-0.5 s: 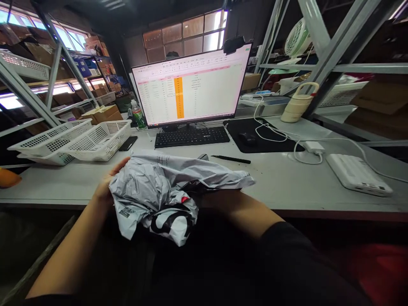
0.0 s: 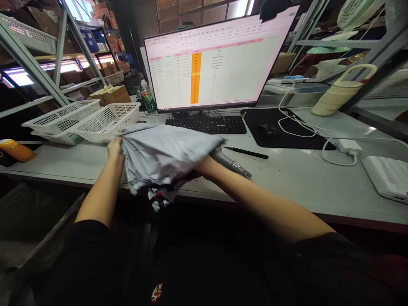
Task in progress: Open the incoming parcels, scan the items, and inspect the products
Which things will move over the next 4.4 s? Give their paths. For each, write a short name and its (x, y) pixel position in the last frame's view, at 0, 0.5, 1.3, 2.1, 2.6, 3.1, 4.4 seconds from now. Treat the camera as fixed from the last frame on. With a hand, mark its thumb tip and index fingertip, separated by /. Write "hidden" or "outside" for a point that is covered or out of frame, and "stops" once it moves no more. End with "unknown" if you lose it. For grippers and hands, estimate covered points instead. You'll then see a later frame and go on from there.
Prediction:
gray plastic mailer bag: (163, 157) (117, 152) (116, 156) (125, 159) (134, 171) outside hidden
oval product in clear bag: hidden (186, 133) (180, 165) (182, 164) (182, 164) (182, 164) (171, 171)
left hand: (134, 131)/(134, 132) (99, 144)/(99, 133) (113, 155)/(118, 157) (104, 154)/(103, 153) (139, 195)/(139, 168) (38, 180)/(39, 187) (141, 145)/(147, 149)

